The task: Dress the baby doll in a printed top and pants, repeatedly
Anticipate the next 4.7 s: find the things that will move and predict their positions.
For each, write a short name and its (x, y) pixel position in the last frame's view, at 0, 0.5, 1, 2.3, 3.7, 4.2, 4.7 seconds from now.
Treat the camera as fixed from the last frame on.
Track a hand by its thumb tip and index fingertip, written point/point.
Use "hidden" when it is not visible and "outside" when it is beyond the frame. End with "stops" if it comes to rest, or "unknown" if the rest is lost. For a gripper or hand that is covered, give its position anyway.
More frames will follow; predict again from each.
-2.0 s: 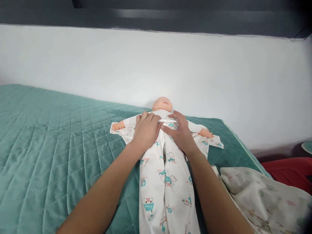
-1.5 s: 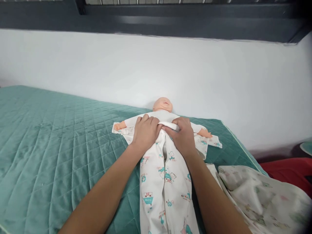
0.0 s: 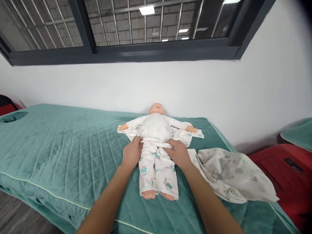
white pants with teal print: (157, 168) (158, 166) (157, 166) (153, 183) hidden hidden (86, 219)
left hand: (141, 142)/(142, 140) (142, 144)/(143, 137) (138, 147)/(143, 143) (145, 203)/(147, 185) unknown
right hand: (164, 145)/(166, 148) (165, 145)/(166, 144) (162, 149)/(162, 145) (156, 202)/(161, 178) unknown

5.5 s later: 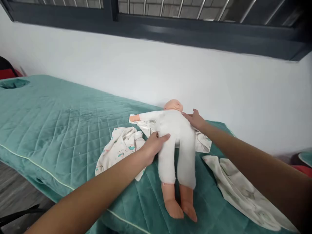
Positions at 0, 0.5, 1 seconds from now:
baby doll: (175, 130) (143, 113) (110, 106)
left hand: (173, 133)/(169, 132) (132, 104)/(137, 112) (99, 101)/(101, 109)
right hand: (182, 113)/(192, 108) (152, 97)/(160, 97) (129, 95)/(133, 100)

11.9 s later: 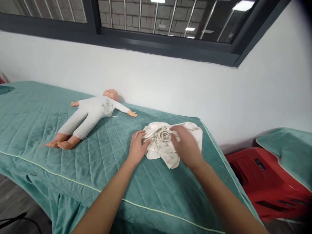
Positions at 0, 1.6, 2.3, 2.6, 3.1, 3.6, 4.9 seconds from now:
cream printed wrap top: (158, 146) (162, 141) (163, 142) (162, 142) (163, 142) (164, 142) (174, 145)
cream printed pants: (178, 138) (250, 175) (212, 173) (220, 152) (207, 149) (213, 157) (213, 157)
left hand: (150, 139)/(148, 135) (137, 132)/(137, 136) (138, 133)/(138, 137) (138, 132)/(138, 137) (139, 132)/(138, 137) (145, 131)/(143, 125) (132, 118)/(131, 117)
right hand: (175, 133)/(171, 129) (276, 177)/(260, 156) (214, 181)/(218, 175) (220, 153)/(224, 150) (205, 156)/(214, 145) (225, 164)/(229, 150) (222, 129)/(210, 130)

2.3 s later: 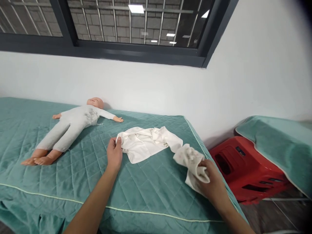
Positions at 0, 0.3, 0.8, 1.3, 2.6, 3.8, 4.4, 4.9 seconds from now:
cream printed wrap top: (145, 143) (145, 143) (146, 143) (148, 143) (147, 144) (140, 147) (141, 140) (140, 141)
cream printed pants: (193, 166) (199, 144) (189, 144) (195, 150) stops
left hand: (120, 137)/(121, 141) (121, 136)/(122, 141) (121, 136)/(122, 141) (128, 134)/(126, 129) (104, 124)/(105, 123) (131, 131)/(128, 125) (135, 124)/(131, 120) (135, 126)/(131, 122)
right hand: (193, 172)/(196, 166) (197, 146)/(201, 142) (187, 150)/(194, 139) (202, 155)/(205, 141) (186, 124)/(178, 125) (148, 135)/(153, 126) (147, 128)/(152, 123) (147, 128)/(152, 124)

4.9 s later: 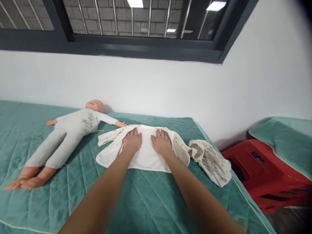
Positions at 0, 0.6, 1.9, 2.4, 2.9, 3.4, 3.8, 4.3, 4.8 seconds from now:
cream printed wrap top: (146, 150) (147, 147) (148, 148) (150, 148) (152, 148) (155, 147) (154, 147) (148, 149) (149, 149)
left hand: (141, 132)/(135, 127) (144, 148)/(137, 140) (106, 132)/(106, 128) (103, 140)/(101, 136) (111, 156)/(111, 153) (133, 165)/(134, 163) (133, 162)/(134, 162) (114, 160)/(112, 152) (125, 164)/(131, 163)
right hand: (154, 135)/(159, 129) (154, 146)/(159, 137) (129, 128)/(131, 130) (126, 129)/(129, 135) (132, 131)/(132, 129) (142, 131)/(139, 126) (142, 130)/(142, 127) (135, 128)/(132, 127) (137, 143)/(138, 134)

